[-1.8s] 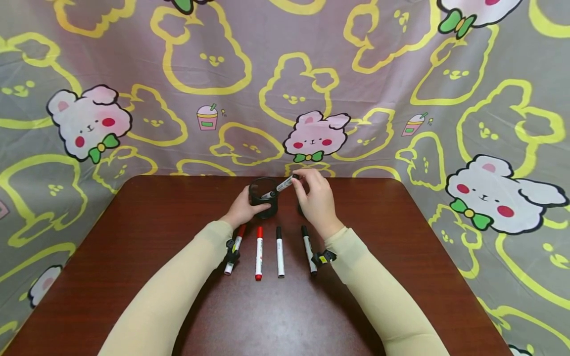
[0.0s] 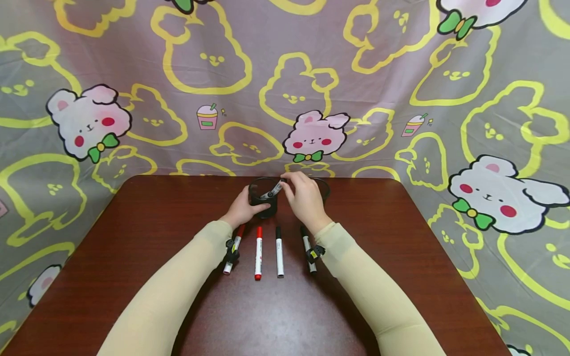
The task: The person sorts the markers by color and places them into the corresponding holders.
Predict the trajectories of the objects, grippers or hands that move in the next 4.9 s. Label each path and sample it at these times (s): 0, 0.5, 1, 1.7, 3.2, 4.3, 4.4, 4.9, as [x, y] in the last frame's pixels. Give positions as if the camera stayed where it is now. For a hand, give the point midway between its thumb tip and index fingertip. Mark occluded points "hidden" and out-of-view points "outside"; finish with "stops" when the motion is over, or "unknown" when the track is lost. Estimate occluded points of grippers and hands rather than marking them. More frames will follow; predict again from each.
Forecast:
right hand: [280, 179] [278, 182] [275, 185] [273, 187] [273, 191] [295, 192] [296, 194] [300, 203]

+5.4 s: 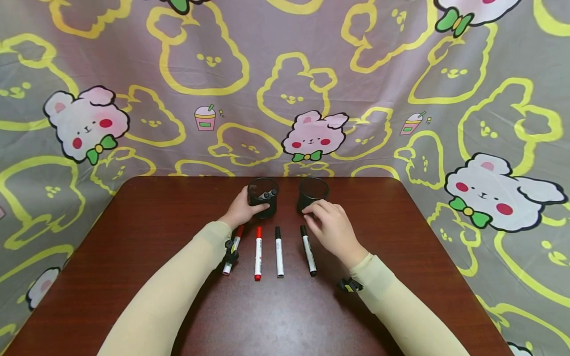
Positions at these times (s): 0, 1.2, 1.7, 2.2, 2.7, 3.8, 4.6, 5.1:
right hand: [304, 215] [309, 245] [312, 256] [315, 265] [315, 270] [312, 272] [308, 272] [305, 259]

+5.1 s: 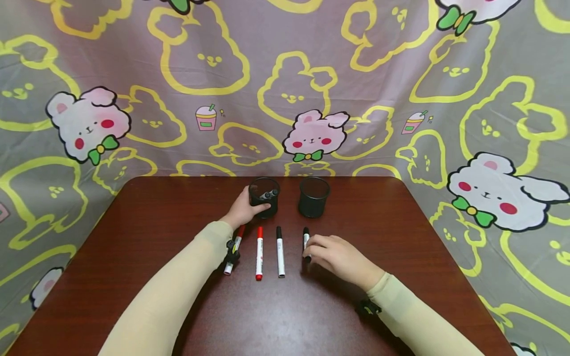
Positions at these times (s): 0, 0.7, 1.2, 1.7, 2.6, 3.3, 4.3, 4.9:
white marker with black cap and end: [306, 244] [308, 241] [310, 241] [311, 238] [313, 232] [313, 227] [309, 202] [295, 190]
right hand: [306, 259] [308, 245] [308, 243] [311, 239] [314, 227] [316, 221] [318, 197] [305, 188]

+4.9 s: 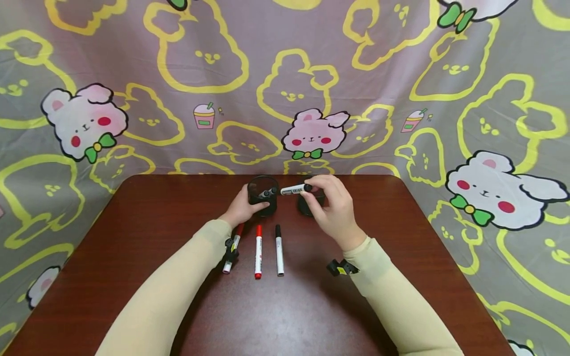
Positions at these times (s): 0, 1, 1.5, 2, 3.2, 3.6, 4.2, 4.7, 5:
white marker with black cap and end: [294, 189] [274, 189] [270, 189] [267, 189] [266, 192] stops
right hand: [304, 187] [281, 187] [276, 186] [272, 184] [268, 189] stops

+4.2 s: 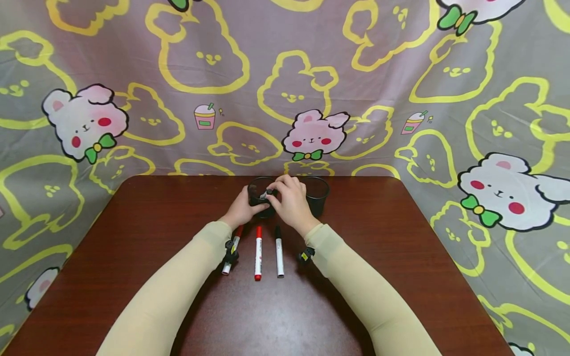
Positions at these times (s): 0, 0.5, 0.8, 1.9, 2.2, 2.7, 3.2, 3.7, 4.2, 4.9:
right hand: [266, 194] [266, 194] [266, 194] [270, 193] [269, 195] [270, 209] [269, 231] [271, 244] [277, 257] [280, 271]

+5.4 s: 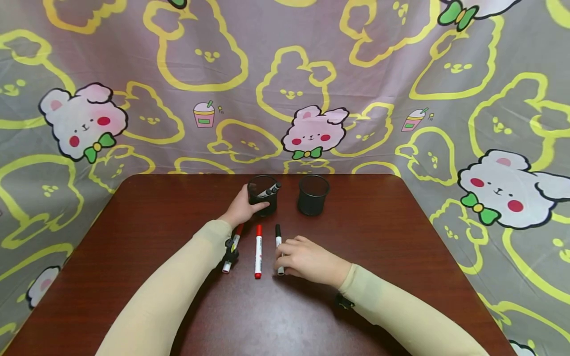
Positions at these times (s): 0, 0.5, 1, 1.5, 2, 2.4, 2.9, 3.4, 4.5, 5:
white marker with black cap: [279, 250] [279, 250] [279, 250] [279, 250] [279, 250] [277, 249] [273, 248] [274, 248] [279, 242] [282, 235]
right hand: [280, 273] [279, 274] [279, 275] [279, 274] [277, 274] [273, 273] [270, 266] [270, 259] [275, 243] [282, 232]

